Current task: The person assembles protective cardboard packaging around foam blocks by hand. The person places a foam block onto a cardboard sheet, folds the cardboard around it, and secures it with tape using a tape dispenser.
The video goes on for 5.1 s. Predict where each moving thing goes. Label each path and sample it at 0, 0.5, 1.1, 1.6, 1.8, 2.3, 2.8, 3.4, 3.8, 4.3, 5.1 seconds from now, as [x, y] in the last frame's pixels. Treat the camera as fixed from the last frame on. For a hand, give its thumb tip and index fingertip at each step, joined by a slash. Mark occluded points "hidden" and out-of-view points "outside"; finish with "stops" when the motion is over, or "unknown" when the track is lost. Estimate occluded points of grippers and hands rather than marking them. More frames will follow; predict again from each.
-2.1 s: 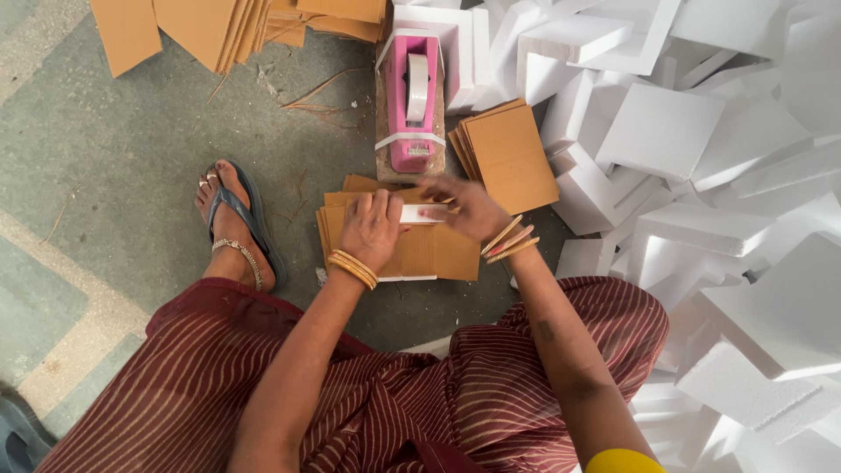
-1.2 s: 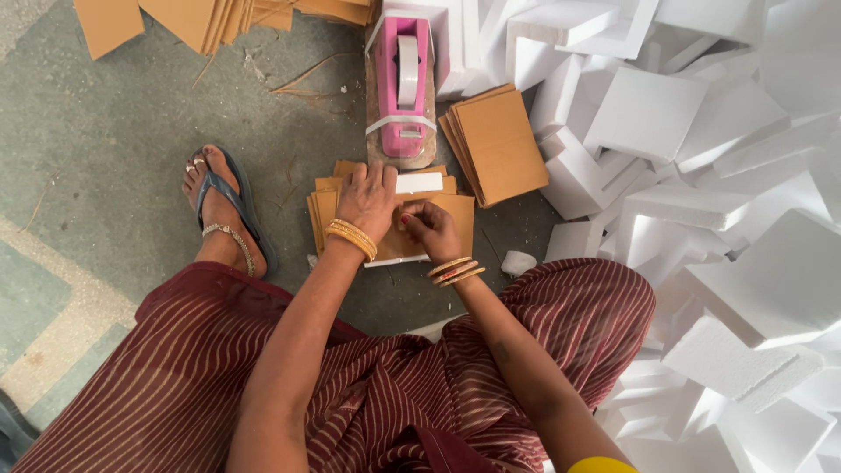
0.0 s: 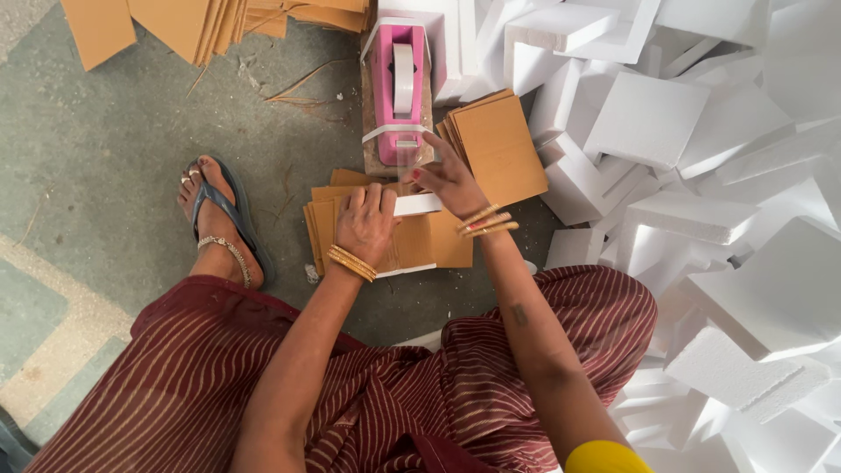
foam corner block covered in cardboard: [409, 233] [408, 238] [412, 242] [412, 244] [412, 241] [382, 225] [409, 215] [410, 200] [419, 189] [410, 203] [411, 223]
left hand: [399, 221]/[389, 199] [401, 221]/[390, 204] [396, 222]/[397, 209] [398, 231]/[400, 214] [399, 234]/[401, 215] [370, 220]/[327, 210] [395, 217]/[395, 178] [394, 206]/[381, 171] [401, 180]/[383, 153] [394, 201]/[385, 172] [396, 220]/[386, 194]
right hand: [421, 177]/[427, 137] [402, 178]/[420, 128] [410, 195]/[415, 148] [408, 213]/[423, 168] [411, 208]/[425, 173] [408, 240]/[418, 218] [422, 229]/[426, 194] [409, 115]/[410, 126] [417, 216]/[417, 217] [408, 210]/[441, 204] [408, 157]/[424, 117]

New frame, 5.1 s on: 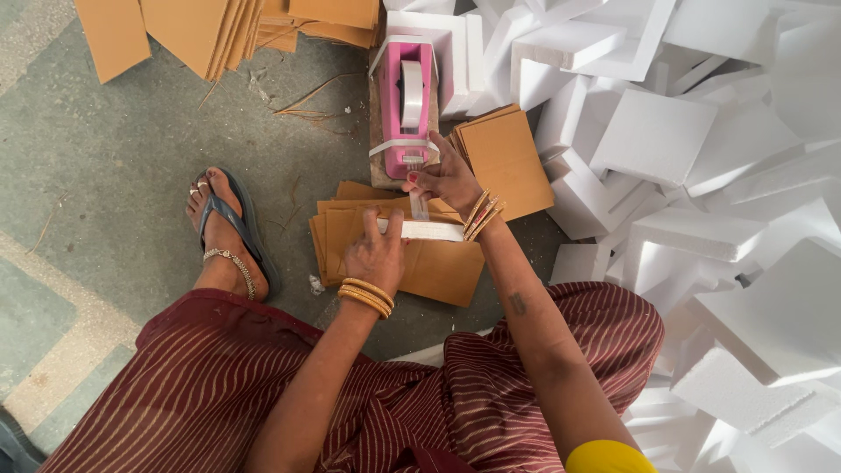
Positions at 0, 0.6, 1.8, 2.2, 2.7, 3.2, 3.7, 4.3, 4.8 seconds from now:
foam corner block covered in cardboard: [419, 242] [421, 252] [401, 252] [400, 247] [621, 258] hidden hidden hidden hidden
white L-shaped foam block: hidden hidden hidden hidden outside outside outside [432, 269] [467, 241]
long brown cardboard sheet: [427, 268] [427, 268] [427, 268] [427, 268] [427, 268] [427, 268] [446, 302] [415, 336] [366, 261]
left hand: [403, 239]/[395, 213] [400, 260]/[403, 239] [371, 241]/[369, 226] [369, 247]/[366, 222] [357, 248]/[351, 229] [367, 259]/[347, 224] [373, 247]/[349, 202] [366, 255]/[349, 231] [325, 240]/[314, 239]
right hand: [417, 175]/[434, 134] [417, 225]/[436, 170] [418, 238]/[418, 212] [443, 273]/[452, 221] [670, 214]/[690, 152] unknown

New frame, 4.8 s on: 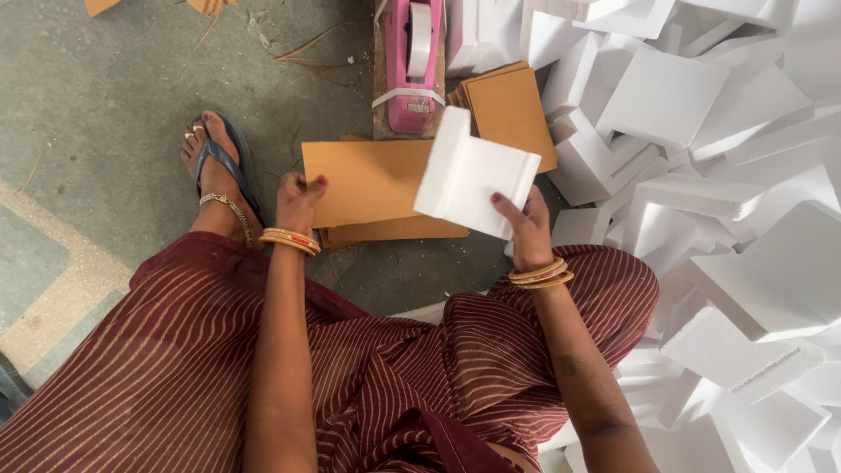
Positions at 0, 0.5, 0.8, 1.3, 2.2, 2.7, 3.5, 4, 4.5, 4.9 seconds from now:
white L-shaped foam block: [473, 177] [397, 186] [406, 186] [393, 173] [409, 186] [411, 187] [410, 185] [398, 146] [400, 154] [409, 161]
long brown cardboard sheet: [374, 181] [392, 228] [444, 146] [373, 154] hidden hidden hidden hidden hidden [405, 135]
small brown cardboard sheet: [513, 116] [513, 116] [513, 116] [513, 116] [513, 116] [513, 116] [522, 105] [405, 192] [411, 195] [401, 203]
left hand: [327, 181]/[317, 181] [347, 174]/[342, 173] [380, 188]/[359, 170] [363, 198]/[340, 179] [385, 166]/[395, 141] [394, 165]/[393, 133] [398, 174]/[387, 150] [391, 157]/[387, 135] [400, 150]/[395, 139] [399, 184]/[388, 146]
right hand: [492, 201]/[500, 189] [427, 190]/[451, 181] [433, 196]/[452, 166] [429, 207]/[442, 180] [436, 193]/[454, 202] [412, 174]/[415, 147] [481, 126]/[541, 79] [402, 212]/[434, 164] [410, 189]/[436, 149] [395, 185]/[437, 132]

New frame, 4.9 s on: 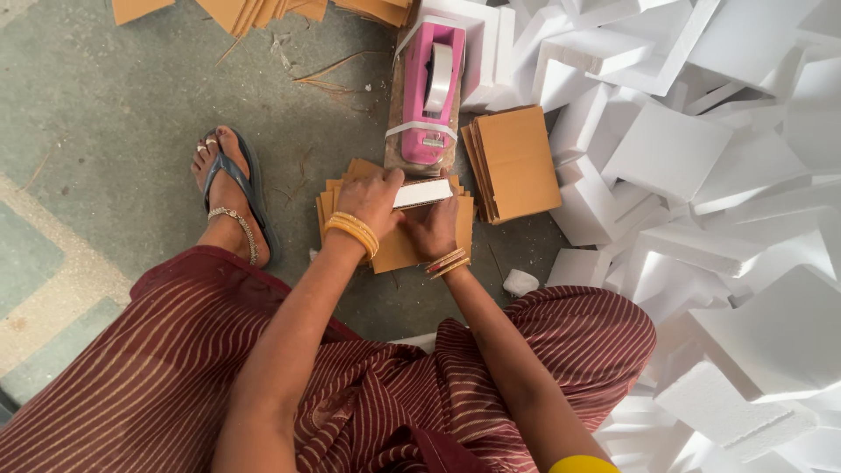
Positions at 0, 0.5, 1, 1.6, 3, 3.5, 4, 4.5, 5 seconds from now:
left hand: [404, 218]/[396, 181] [401, 216]/[393, 182] [410, 210]/[366, 181] [403, 207]/[374, 179] [396, 202]/[386, 179] [395, 200]/[389, 181] [402, 203]/[396, 176] [390, 201]/[395, 184] [383, 203]/[396, 183]
right hand: [399, 218]/[444, 172] [412, 214]/[420, 185] [411, 211]/[417, 189] [409, 212]/[422, 184] [449, 190]/[447, 169] [445, 158]/[440, 159] [422, 208]/[421, 214] [420, 214]/[440, 198] [441, 158]/[455, 126]

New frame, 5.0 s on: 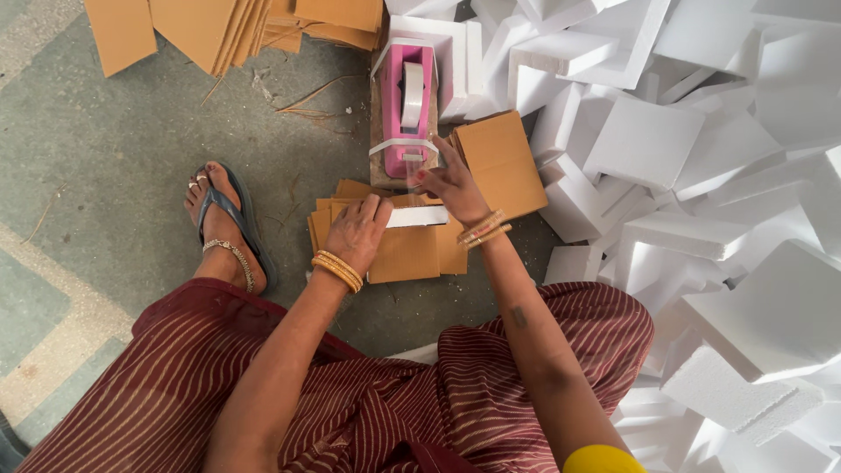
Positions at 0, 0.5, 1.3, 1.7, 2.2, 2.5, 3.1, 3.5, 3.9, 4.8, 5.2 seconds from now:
white L-shaped foam block: [411, 219] [409, 221] [374, 207] [391, 236] [394, 240] [400, 234] [399, 230] [402, 224] stops
small brown cardboard sheet: [405, 251] [404, 251] [386, 229] [379, 257] [403, 264] [402, 260] [399, 255] [401, 251] [402, 251] stops
left hand: [373, 228]/[384, 206] [375, 227]/[383, 206] [347, 230]/[316, 212] [403, 276]/[399, 276] [401, 242]/[376, 208] [403, 236]/[374, 201] [396, 233]/[371, 199] [391, 227]/[374, 202] [391, 227]/[377, 206] [375, 216]/[374, 207] [375, 215]/[375, 203]
right hand: [426, 177]/[438, 143] [413, 193]/[430, 144] [421, 238]/[428, 222] [421, 254]/[418, 202] [421, 243]/[408, 188] [419, 244]/[439, 186] [413, 231]/[422, 201] [411, 227]/[419, 198] [402, 230]/[408, 210] [436, 200]/[427, 182] [410, 147]/[410, 154]

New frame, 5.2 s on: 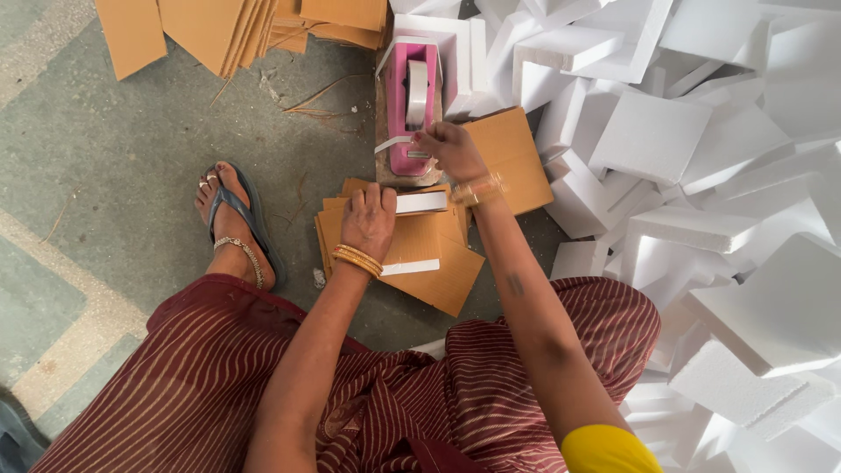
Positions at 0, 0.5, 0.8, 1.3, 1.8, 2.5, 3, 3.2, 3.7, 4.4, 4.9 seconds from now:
white L-shaped foam block: [413, 217] [410, 219] [412, 216] [415, 227] [415, 231] [417, 237] [398, 227] [394, 216] [417, 216] [417, 204] [416, 194]
long brown cardboard sheet: hidden hidden hidden hidden hidden [420, 216] [391, 199] [378, 191] [421, 200] hidden hidden
left hand: [384, 208]/[384, 196] [385, 209]/[388, 199] [388, 214]/[388, 201] [391, 219]/[392, 207] [388, 219]/[392, 208] [393, 218]/[396, 205] [382, 224]/[363, 209] [376, 237]/[340, 224] [406, 228]/[397, 181] [400, 215]/[384, 181] [401, 208]/[390, 173]
right hand: [418, 140]/[418, 147] [412, 226]/[412, 228] [410, 220]/[443, 211] [449, 204]/[450, 182] [413, 179]/[426, 137] [415, 204]/[431, 160] [432, 197]/[436, 188] [422, 238]/[433, 221] [425, 239]/[429, 204] [421, 145]/[422, 150] [414, 214]/[416, 218]

